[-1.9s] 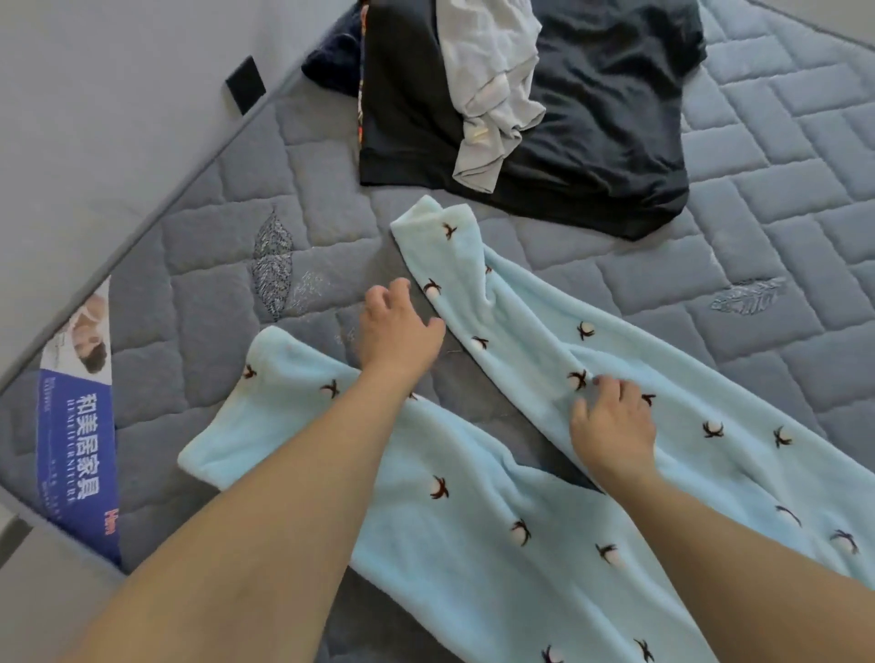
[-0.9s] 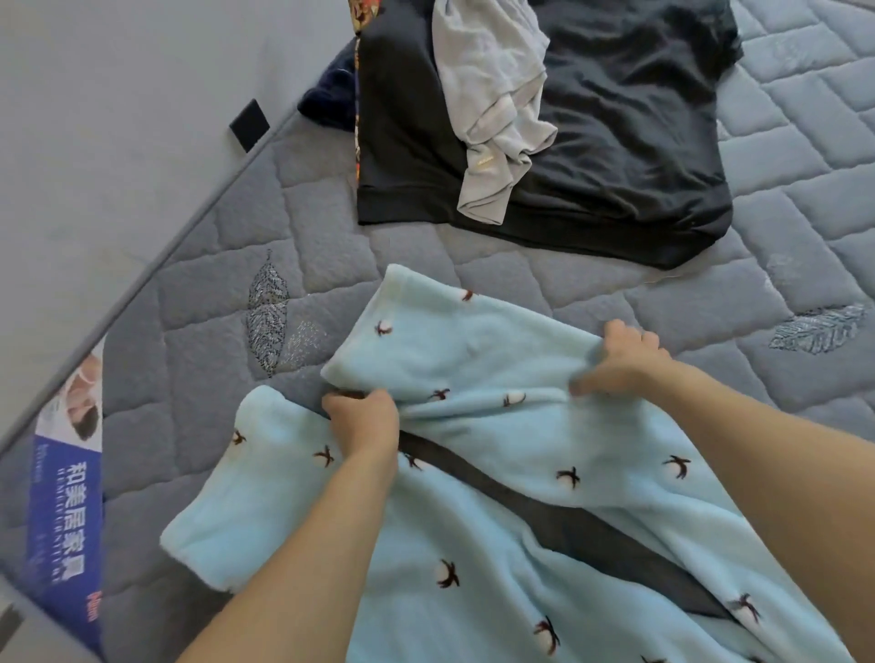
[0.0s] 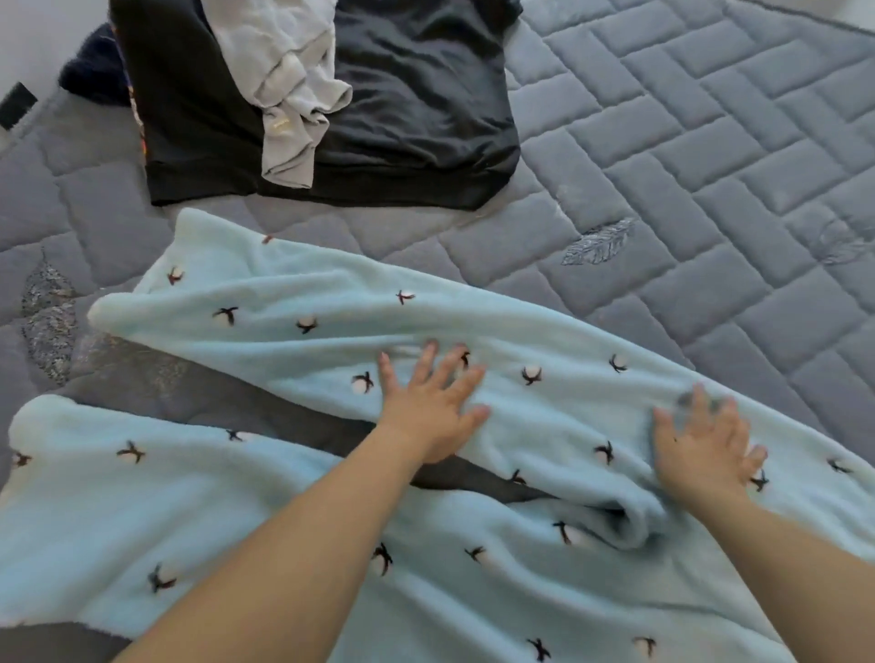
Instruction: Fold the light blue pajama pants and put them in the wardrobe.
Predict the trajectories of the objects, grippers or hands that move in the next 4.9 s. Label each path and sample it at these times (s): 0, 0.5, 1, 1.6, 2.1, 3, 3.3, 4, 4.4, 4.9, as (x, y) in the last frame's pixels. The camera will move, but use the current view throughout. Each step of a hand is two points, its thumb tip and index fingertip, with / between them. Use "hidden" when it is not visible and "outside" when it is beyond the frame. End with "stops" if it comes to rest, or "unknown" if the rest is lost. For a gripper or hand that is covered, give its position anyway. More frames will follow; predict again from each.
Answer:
light blue patterned pajama pants: (506, 444) (583, 489) (567, 466) (546, 543) (576, 569) (600, 424) (495, 369) (458, 390) (452, 394) (458, 390)
left hand: (478, 398)/(480, 358) (625, 374)/(625, 350) (679, 480)/(663, 426) outside (655, 661)/(644, 636) (349, 432)/(345, 364) (189, 425)/(177, 381) (203, 255)/(132, 273) (107, 339)/(90, 324) (93, 207)/(87, 226)
right hand: (660, 411)/(698, 392) (822, 469)/outside (854, 522)/outside outside outside (501, 386)/(512, 331) (401, 348)/(405, 333) (437, 298)/(447, 294) (398, 276)/(411, 306) (409, 271)/(419, 279)

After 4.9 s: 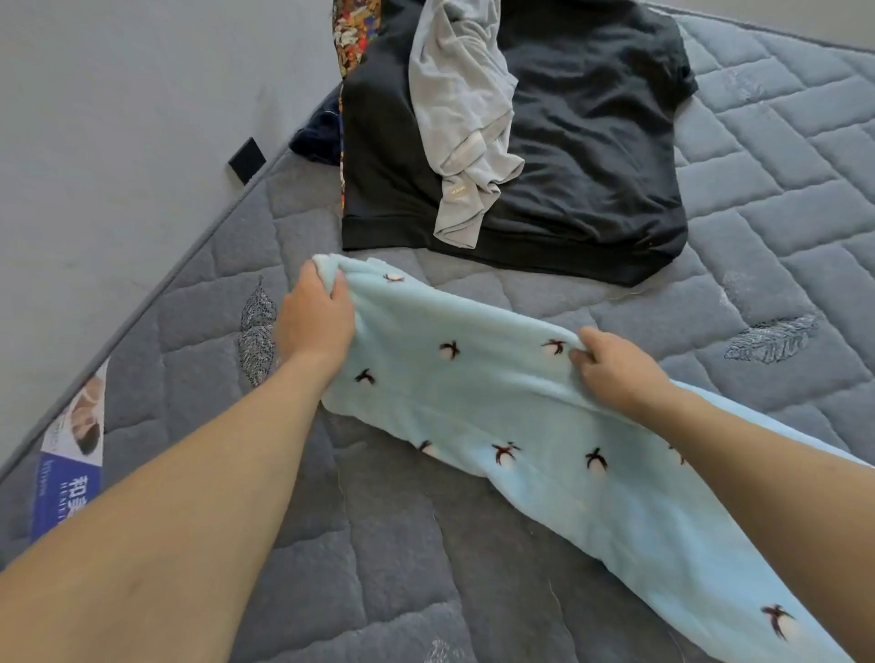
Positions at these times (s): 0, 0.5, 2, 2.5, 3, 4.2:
light blue patterned pajama pants: (622, 485) (618, 464) outside outside outside outside
left hand: (333, 267)/(321, 277) (383, 333)/(324, 329) outside/(869, 525) (711, 454)/(655, 435) outside outside
right hand: (574, 349)/(581, 358) (512, 405)/(541, 365) outside (816, 604)/(849, 555) outside outside

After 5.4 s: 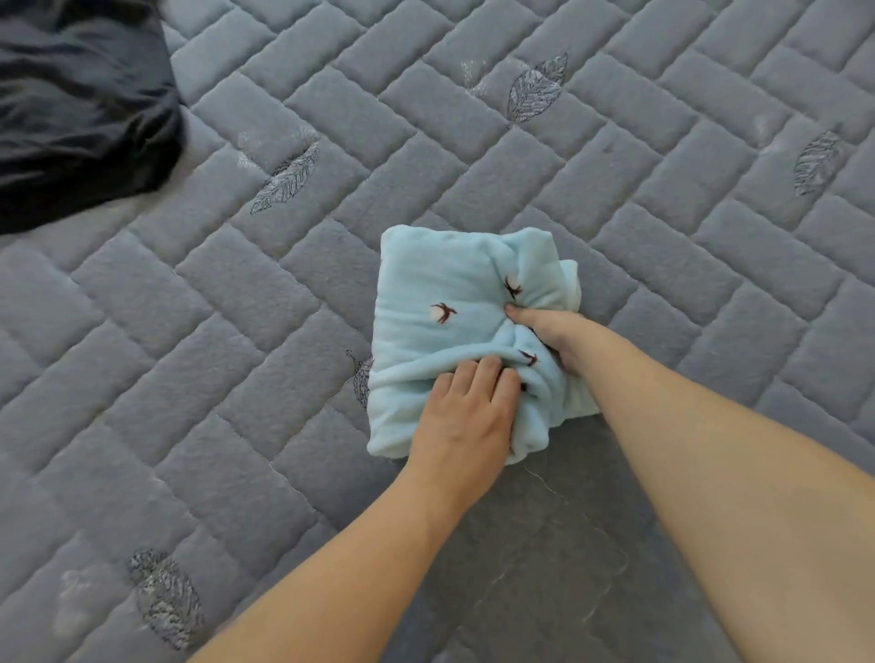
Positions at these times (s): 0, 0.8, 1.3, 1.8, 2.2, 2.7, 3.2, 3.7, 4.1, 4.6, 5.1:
light blue patterned pajama pants: (472, 339) (472, 341) (477, 345) (478, 350) (483, 368) (487, 377) (486, 375) (489, 376) (478, 358) (524, 404) hidden
left hand: (494, 412)/(502, 398) (505, 418)/(513, 443) (472, 438)/(494, 444) (445, 449)/(430, 447) (522, 326)/(587, 332) (542, 339)/(561, 322) (541, 325)/(543, 307) (540, 328)/(550, 303) (539, 326)/(491, 256) (593, 318)/(523, 305) unknown
right hand: (493, 301)/(533, 327) (500, 309)/(519, 337) (501, 304)/(545, 327) (511, 451)/(537, 419) (529, 415)/(533, 410) (560, 449)/(556, 462) (572, 455)/(580, 470) (553, 479)/(535, 463) (536, 353)/(528, 379) (608, 391)/(583, 397) unknown

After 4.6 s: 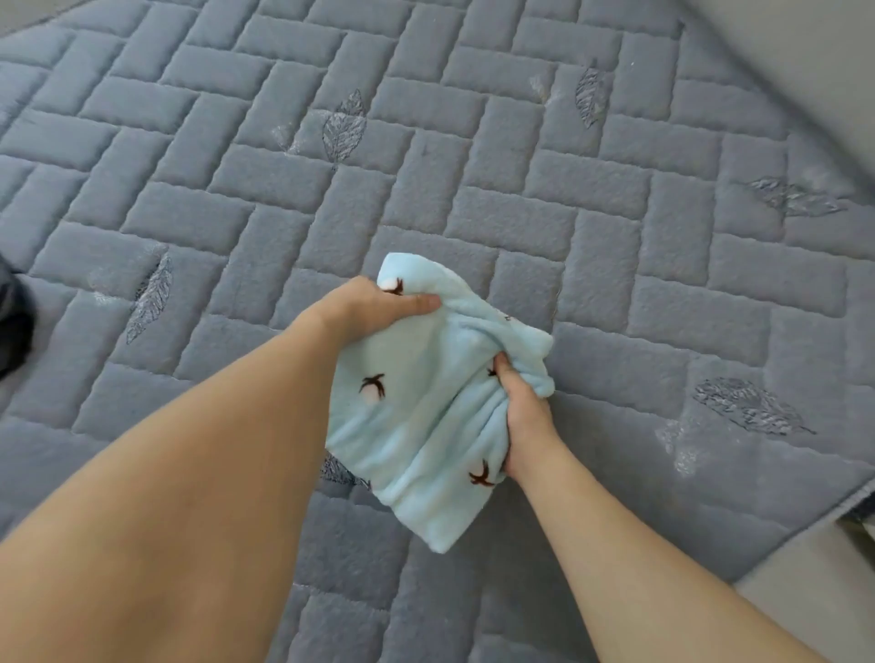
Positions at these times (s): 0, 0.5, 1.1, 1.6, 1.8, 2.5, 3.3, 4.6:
light blue patterned pajama pants: (431, 396) outside hidden hidden hidden hidden hidden hidden

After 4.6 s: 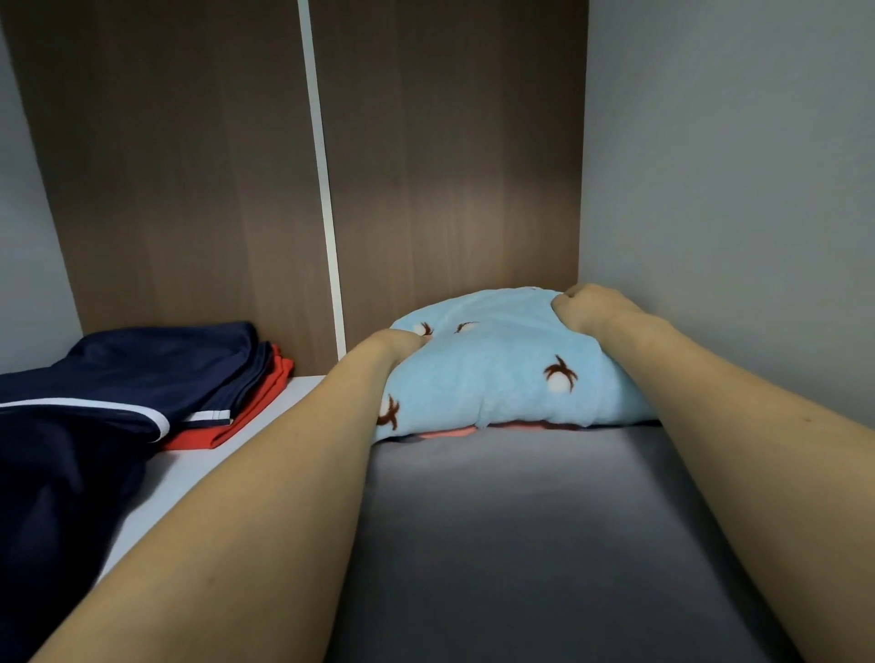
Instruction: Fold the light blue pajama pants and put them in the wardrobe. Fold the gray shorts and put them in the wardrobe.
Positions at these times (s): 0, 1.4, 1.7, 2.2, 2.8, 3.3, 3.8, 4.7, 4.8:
left hand: (440, 339)/(418, 349) (242, 467)/(263, 320) unknown

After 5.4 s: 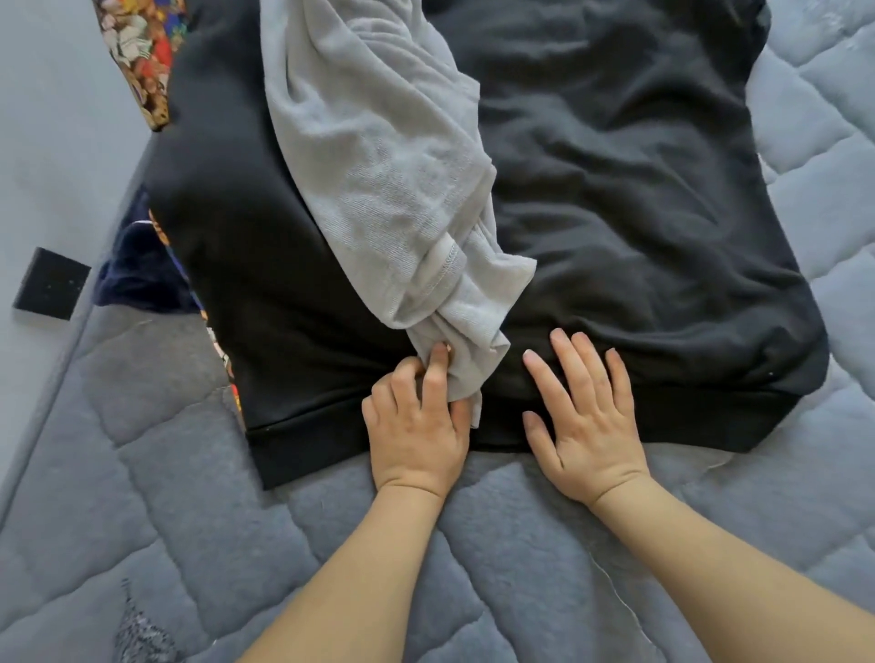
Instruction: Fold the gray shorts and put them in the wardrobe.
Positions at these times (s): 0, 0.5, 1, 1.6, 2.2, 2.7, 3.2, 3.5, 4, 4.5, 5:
gray shorts: (390, 171) (409, 230) outside outside outside outside hidden hidden hidden hidden outside
left hand: (461, 383)/(435, 346) (436, 410)/(435, 400) outside outside outside outside outside outside unknown
right hand: (530, 407)/(531, 345) (588, 438)/(578, 389) outside outside outside outside outside unknown

